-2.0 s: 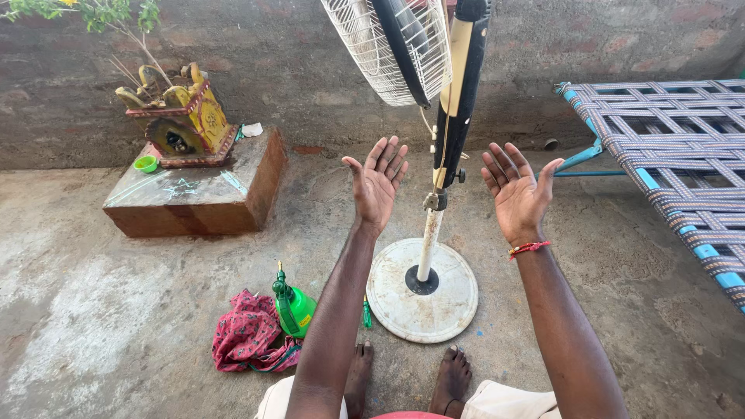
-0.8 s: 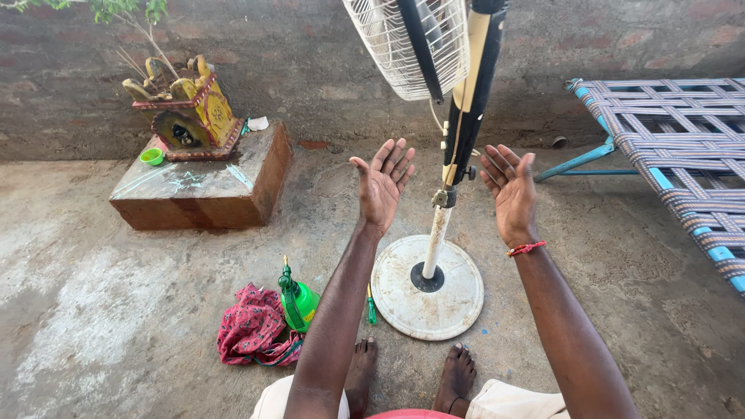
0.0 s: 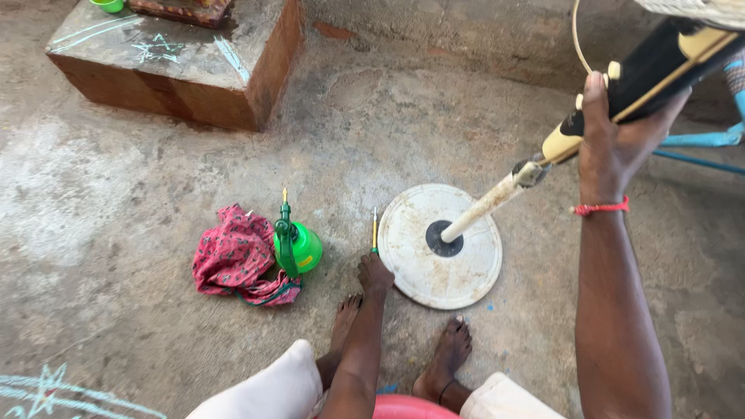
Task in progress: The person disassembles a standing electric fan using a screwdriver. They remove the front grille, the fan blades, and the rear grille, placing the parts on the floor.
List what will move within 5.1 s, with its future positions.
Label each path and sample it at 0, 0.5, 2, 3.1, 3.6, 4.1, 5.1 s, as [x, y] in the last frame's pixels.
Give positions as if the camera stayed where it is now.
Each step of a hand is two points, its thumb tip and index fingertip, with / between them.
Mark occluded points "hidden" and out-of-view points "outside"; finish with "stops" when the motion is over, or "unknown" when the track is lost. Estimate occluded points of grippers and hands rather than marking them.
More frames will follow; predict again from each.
standing electric fan: [605, 107] [586, 83] [644, 115] stops
green and yellow screwdriver: [375, 239] [366, 248] [479, 206] [474, 251] [473, 252] [477, 262] [473, 269]
left hand: [386, 271]/[374, 258] [377, 261]/[365, 262] [464, 223]/[464, 214] [446, 257]/[458, 242] [447, 263]/[460, 237] [461, 274]/[459, 254] [471, 283]/[470, 264]
right hand: [594, 91]/[682, 70] [577, 85]/[611, 61] [535, 214]/[527, 190] [548, 283]/[524, 246] [542, 283]/[515, 244] [512, 283]/[509, 261] [507, 289]/[502, 270]

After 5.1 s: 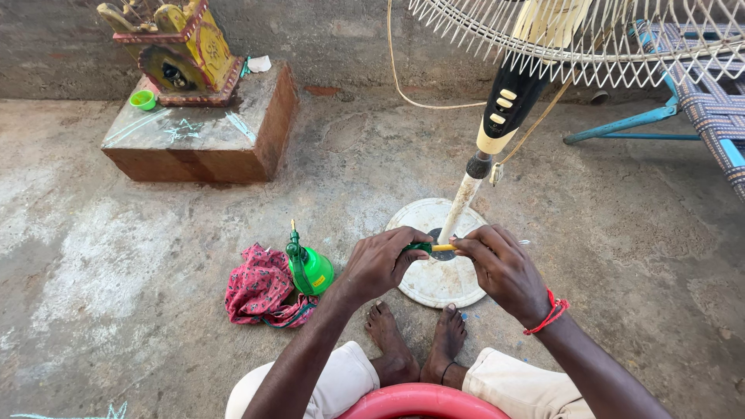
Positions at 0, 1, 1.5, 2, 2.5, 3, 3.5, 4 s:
standing electric fan: [509, 102] [517, 91] [466, 128] [473, 127] [471, 127] [510, 107] [531, 91] [508, 90]
green and yellow screwdriver: [435, 248] [408, 206] [400, 200] [415, 180] [435, 134] [474, 121] [496, 117] [482, 113]
left hand: [428, 256]/[427, 241] [397, 225]/[386, 215] [384, 225]/[367, 211] [387, 214]/[375, 194] [414, 154]/[410, 131] [455, 144]/[451, 118] [478, 147]/[471, 118] [464, 134]/[458, 115]
right hand: [464, 258]/[456, 243] [494, 88]/[517, 80] [458, 123]/[459, 107] [470, 129]/[465, 108] [686, 78]/[634, 29] outside outside/[744, 19] outside/[744, 16]

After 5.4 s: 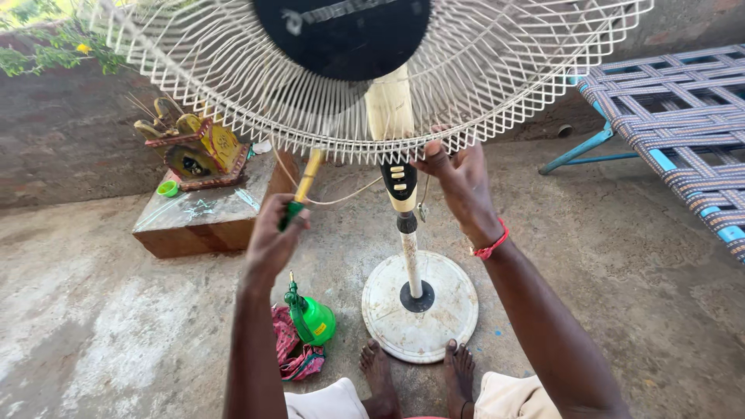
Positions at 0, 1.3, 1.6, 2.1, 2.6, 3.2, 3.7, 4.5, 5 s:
standing electric fan: [397, 169] [410, 169] [410, 170] [409, 171] [410, 174] [404, 176] [403, 177] [403, 173] [412, 179]
green and yellow screwdriver: [304, 189] [294, 101] [311, 103] [304, 110] [297, 98] [283, 89] [277, 94] [286, 97] [324, 124]
left hand: [307, 212]/[302, 202] [292, 154]/[305, 120] [326, 162]/[326, 122] [328, 158]/[331, 125] [301, 114]/[324, 107] [287, 92]/[315, 86] [290, 104]/[304, 100] [304, 111]/[314, 99] [357, 149]/[347, 134]
right hand: [431, 149]/[439, 178] [483, 62]/[472, 53] [484, 62]/[472, 51] [491, 58]/[475, 46] [504, 41]/[476, 36] [480, 77]/[486, 30] [490, 44]/[469, 41] [486, 43]/[472, 37] [408, 142]/[418, 123]

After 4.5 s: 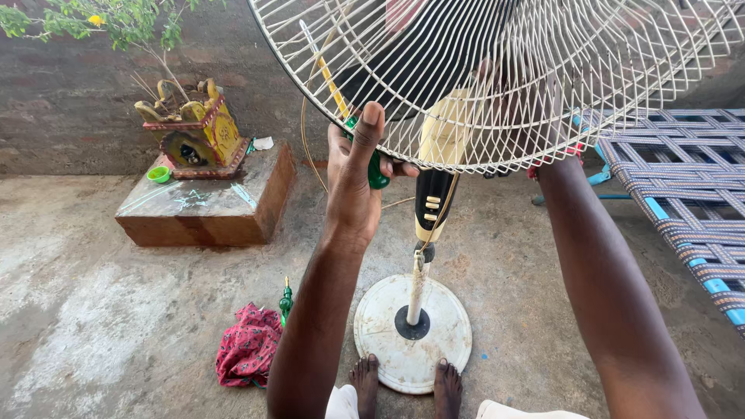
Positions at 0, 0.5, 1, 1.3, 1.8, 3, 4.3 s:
standing electric fan: [434, 196] [432, 200] [439, 196] [438, 200] [441, 193] [443, 181] [439, 185]
green and yellow screwdriver: [343, 107] [363, 137] [364, 144] [380, 147] [422, 210] [500, 205] [486, 210]
left hand: [370, 125]/[363, 113] [397, 167]/[381, 149] [377, 161]/[380, 166] [384, 178]/[380, 172] [401, 247]/[394, 225] [482, 248]/[478, 215] [472, 243]/[461, 221]
right hand: [525, 80]/[508, 72] [434, 164]/[443, 146] [444, 139]/[436, 138] [445, 150]/[431, 143] [453, 142]/[433, 135] [575, 147]/[556, 136] [556, 149]/[536, 145]

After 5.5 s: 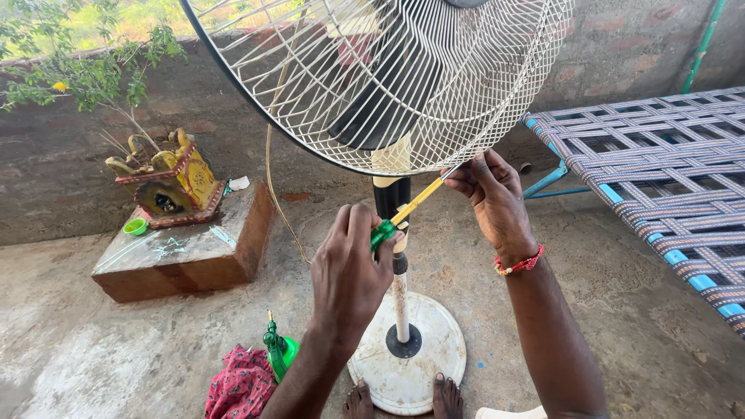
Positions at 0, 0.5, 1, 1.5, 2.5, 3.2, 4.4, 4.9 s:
left hand: [399, 228]/[373, 229] [397, 230]/[384, 228] [414, 239]/[386, 228] [418, 243]/[391, 236] [410, 234]/[391, 249] [406, 232]/[392, 250] [391, 229]/[381, 238] [401, 238]/[381, 247]

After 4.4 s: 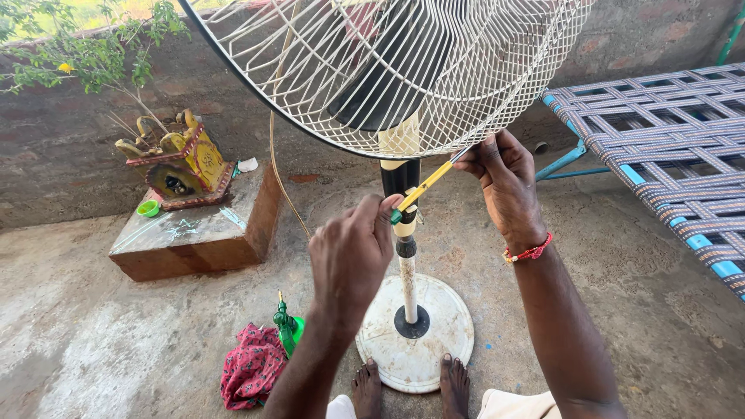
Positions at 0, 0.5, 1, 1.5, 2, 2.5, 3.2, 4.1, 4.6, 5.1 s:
standing electric fan: [400, 180] [399, 183] [398, 179] [399, 179] [394, 186] [401, 187] [400, 191] [396, 190] [399, 190] [389, 192]
green and yellow screwdriver: [419, 192] [417, 197] [412, 191] [382, 216] [248, 189] [216, 91] [198, 86] [192, 76] [147, 14] [184, 2]
left hand: [396, 209]/[386, 218] [406, 219]/[386, 228] [405, 208]/[382, 219] [363, 236]/[351, 230] [257, 201]/[270, 199] [294, 93]/[220, 53] [302, 82]/[163, 70] [293, 75]/[170, 71] [244, 5]/outside outside
right hand: [488, 138]/[471, 137] [486, 139]/[469, 146] [486, 138]/[469, 145] [488, 137]/[470, 141] [490, 129]/[475, 132] [485, 126]/[467, 119] [508, 115]/[470, 121] [570, 57]/[515, 67] [584, 18]/[528, 20] [549, 9]/[561, 9]

